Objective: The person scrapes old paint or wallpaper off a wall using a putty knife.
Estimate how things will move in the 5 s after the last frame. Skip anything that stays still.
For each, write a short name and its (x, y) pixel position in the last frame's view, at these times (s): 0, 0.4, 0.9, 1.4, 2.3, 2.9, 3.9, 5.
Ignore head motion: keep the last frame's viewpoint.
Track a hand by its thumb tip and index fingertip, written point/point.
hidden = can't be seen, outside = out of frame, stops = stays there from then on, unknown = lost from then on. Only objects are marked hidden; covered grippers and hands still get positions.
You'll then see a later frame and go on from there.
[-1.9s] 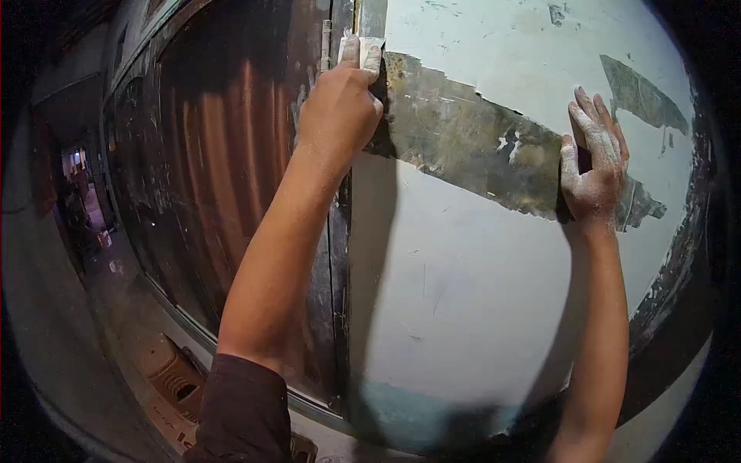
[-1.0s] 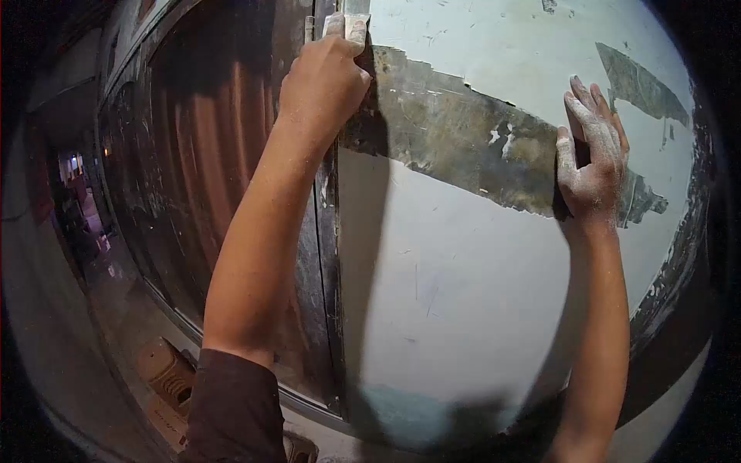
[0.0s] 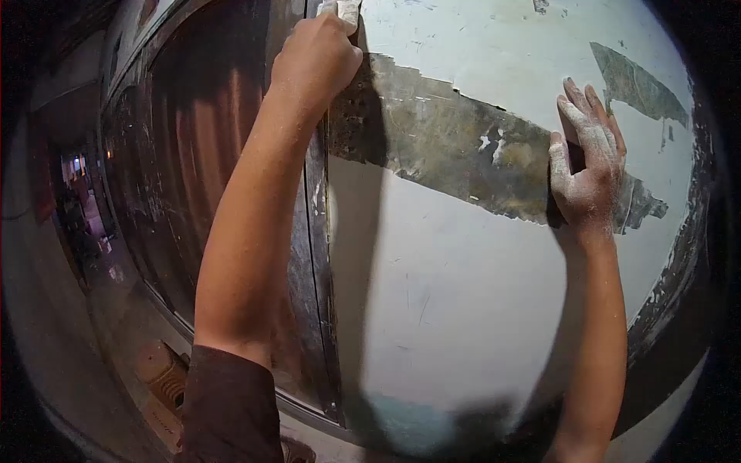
putty knife with yellow handle: (340, 20) (341, 7) (334, 56) (338, 79) (339, 58) (340, 39) (341, 15) (342, 52)
left hand: (345, 51)/(346, 34) (331, 31)/(335, 14) (331, 88)/(336, 79) (339, 120)/(345, 96) (341, 93)/(345, 71) (345, 72)/(348, 51) (345, 47)/(348, 31) (352, 85)/(352, 69)

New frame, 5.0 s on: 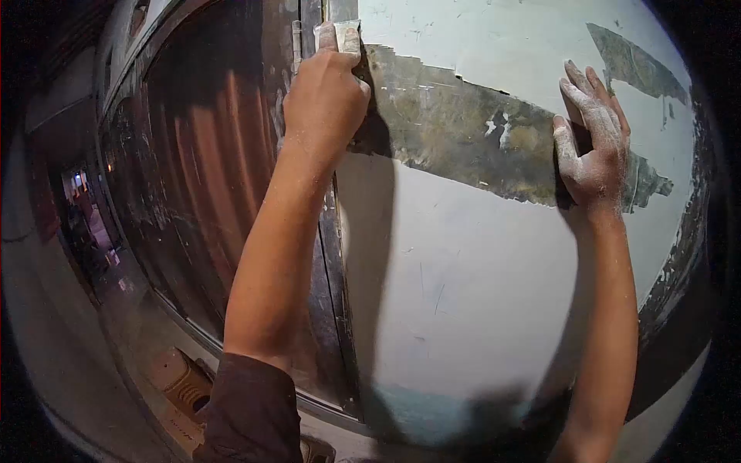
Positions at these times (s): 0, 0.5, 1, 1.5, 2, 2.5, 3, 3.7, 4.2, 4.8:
putty knife with yellow handle: (340, 45) (340, 24) (342, 5) (332, 51) (342, 68) (340, 39) (341, 9) (343, 82) (344, 58) (343, 24)
left hand: (352, 78)/(352, 62) (350, 57)/(347, 41) (353, 33)/(353, 20) (337, 88)/(341, 71) (354, 102)/(357, 88) (350, 72)/(354, 62) (354, 40)/(357, 33) (347, 119)/(359, 108) (349, 90)/(357, 81) (347, 55)/(351, 51)

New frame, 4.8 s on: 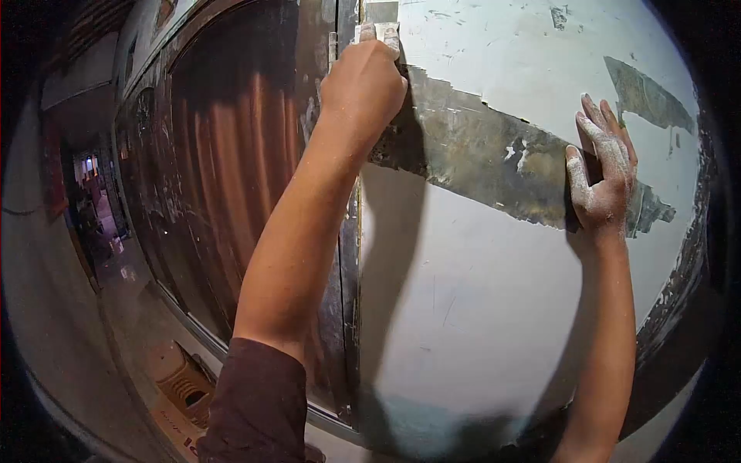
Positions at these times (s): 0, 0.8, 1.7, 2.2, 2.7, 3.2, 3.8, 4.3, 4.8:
putty knife with yellow handle: (380, 41) (373, 49) (379, 54) (380, 23) (374, 86) (384, 86) (382, 56) (382, 27) (380, 24)
left hand: (382, 72)/(385, 68) (379, 80)/(383, 72) (387, 85)/(390, 76) (390, 52)/(387, 36) (375, 122)/(380, 108) (389, 121)/(394, 112) (389, 88)/(392, 80) (391, 58)/(392, 44) (389, 53)/(392, 42)

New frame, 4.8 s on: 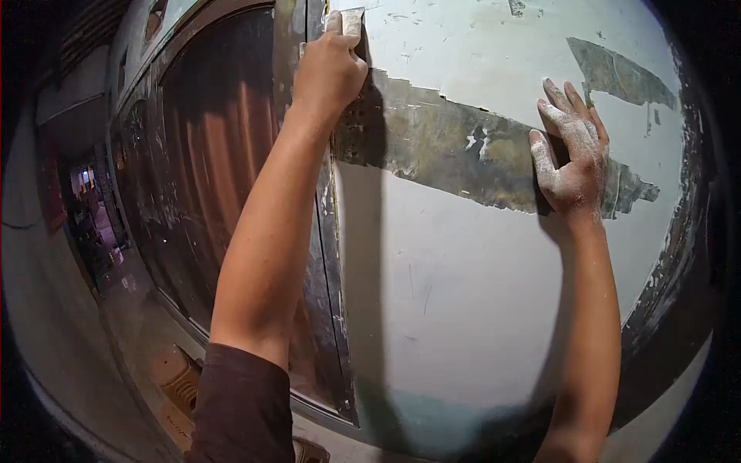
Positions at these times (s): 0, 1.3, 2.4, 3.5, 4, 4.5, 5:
putty knife with yellow handle: (344, 31) (543, 158) (654, 207) (656, 184) (646, 167) (651, 162) (646, 175)
left hand: (353, 58)/(358, 47) (399, 151)/(390, 119) (485, 141)/(481, 85) (533, 155)/(519, 99) stops
right hand: (540, 134)/(540, 107) (557, 189)/(552, 145) (650, 237)/(654, 221) (654, 211)/(650, 205) (644, 201)/(639, 188) (653, 207)/(651, 181) (647, 213)/(646, 178)

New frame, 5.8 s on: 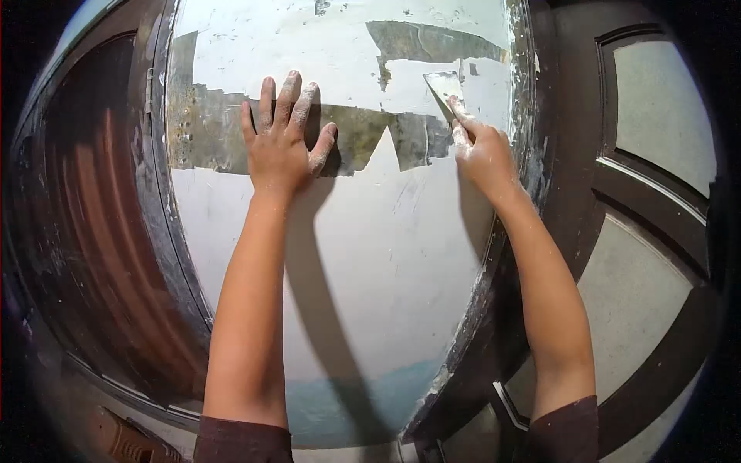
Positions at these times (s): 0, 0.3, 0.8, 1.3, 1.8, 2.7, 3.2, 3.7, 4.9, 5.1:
putty knife with yellow handle: (450, 101) (453, 104) (446, 107) (442, 98) (440, 116) (443, 113) (443, 108) (439, 112) (418, 106) (422, 96)
right hand: (458, 130)/(452, 116) (459, 131)/(455, 112) (448, 136)/(445, 114) (447, 125)/(444, 110) (428, 136)/(441, 116) (423, 134)/(441, 112) (421, 135)/(443, 112) (418, 136)/(442, 113) (397, 131)/(419, 105) (402, 120)/(425, 95)

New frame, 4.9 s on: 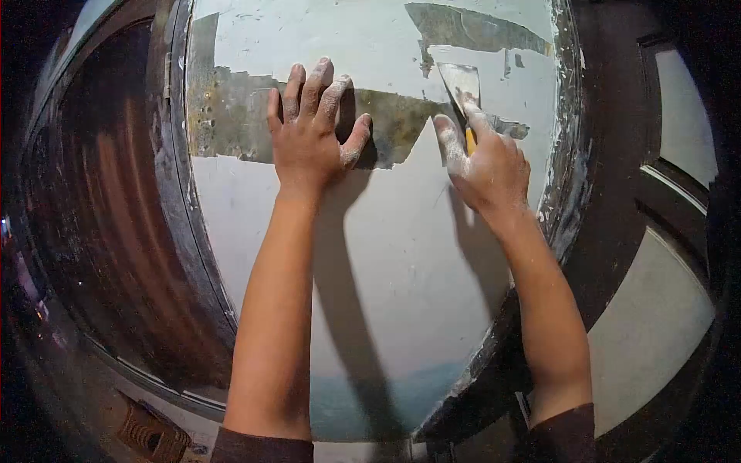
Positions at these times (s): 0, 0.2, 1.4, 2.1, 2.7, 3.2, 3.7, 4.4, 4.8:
putty knife with yellow handle: (464, 96) (468, 86) (483, 92) (468, 78) (464, 86) (465, 115) (481, 93) (493, 90) (492, 98)
right hand: (442, 122)/(464, 95) (447, 110)/(470, 85) (460, 115)/(483, 92) (444, 106)/(470, 80) (436, 116)/(464, 89) (433, 151)/(468, 117) (460, 121)/(482, 98) (474, 112)/(494, 94) (470, 121)/(492, 102)

